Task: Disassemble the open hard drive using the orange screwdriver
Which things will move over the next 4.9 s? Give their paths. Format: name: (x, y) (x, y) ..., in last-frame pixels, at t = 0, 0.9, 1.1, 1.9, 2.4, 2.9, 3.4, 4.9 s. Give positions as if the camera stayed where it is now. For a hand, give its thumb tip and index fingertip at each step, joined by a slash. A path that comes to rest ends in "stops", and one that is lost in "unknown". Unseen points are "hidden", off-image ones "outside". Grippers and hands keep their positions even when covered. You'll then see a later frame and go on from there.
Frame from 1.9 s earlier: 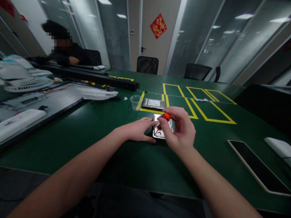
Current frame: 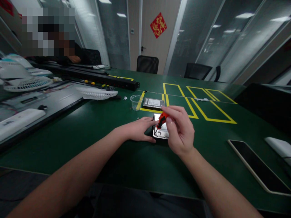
right hand: (167, 119)/(158, 109) (163, 119)/(161, 112) (159, 119)/(161, 112) (166, 119)/(163, 112) (163, 118)/(160, 109) (168, 118)/(160, 109) (162, 119)/(163, 113) (159, 120)/(159, 109)

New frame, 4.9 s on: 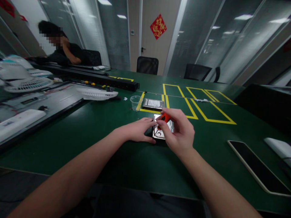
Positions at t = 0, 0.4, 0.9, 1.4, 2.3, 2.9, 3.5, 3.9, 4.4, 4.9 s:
right hand: (159, 120)/(159, 110) (167, 119)/(159, 109) (161, 120)/(157, 109) (167, 119)/(159, 109) (165, 120)/(158, 107) (168, 120)/(158, 108) (165, 119)/(159, 110) (158, 122)/(156, 109) (166, 120)/(157, 108) (166, 120)/(157, 110)

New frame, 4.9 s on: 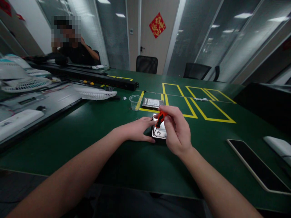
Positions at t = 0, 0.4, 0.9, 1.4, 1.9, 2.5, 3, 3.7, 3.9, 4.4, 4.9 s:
right hand: (166, 119)/(157, 109) (162, 119)/(157, 110) (159, 120)/(159, 112) (159, 120)/(162, 112) (156, 121)/(159, 110) (155, 123)/(154, 111) (162, 120)/(157, 107) (166, 119)/(157, 108) (165, 119)/(159, 109) (160, 120)/(157, 111) (165, 119)/(159, 110)

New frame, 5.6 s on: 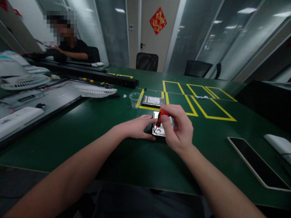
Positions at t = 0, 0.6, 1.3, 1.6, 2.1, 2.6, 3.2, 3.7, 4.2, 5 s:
right hand: (163, 117)/(157, 109) (163, 118)/(160, 109) (165, 117)/(158, 108) (160, 117)/(159, 109) (165, 118)/(159, 109) (162, 117)/(161, 110) (155, 120)/(159, 109) (156, 119)/(159, 109) (168, 118)/(158, 101) (166, 117)/(157, 101)

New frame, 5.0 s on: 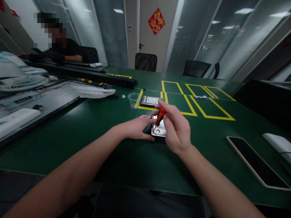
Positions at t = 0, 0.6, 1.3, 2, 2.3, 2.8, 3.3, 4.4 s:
right hand: (164, 118)/(155, 101) (167, 119)/(155, 103) (160, 118)/(155, 106) (159, 118)/(156, 108) (166, 118)/(155, 104) (162, 119)/(156, 105) (159, 120)/(154, 109) (162, 117)/(155, 105)

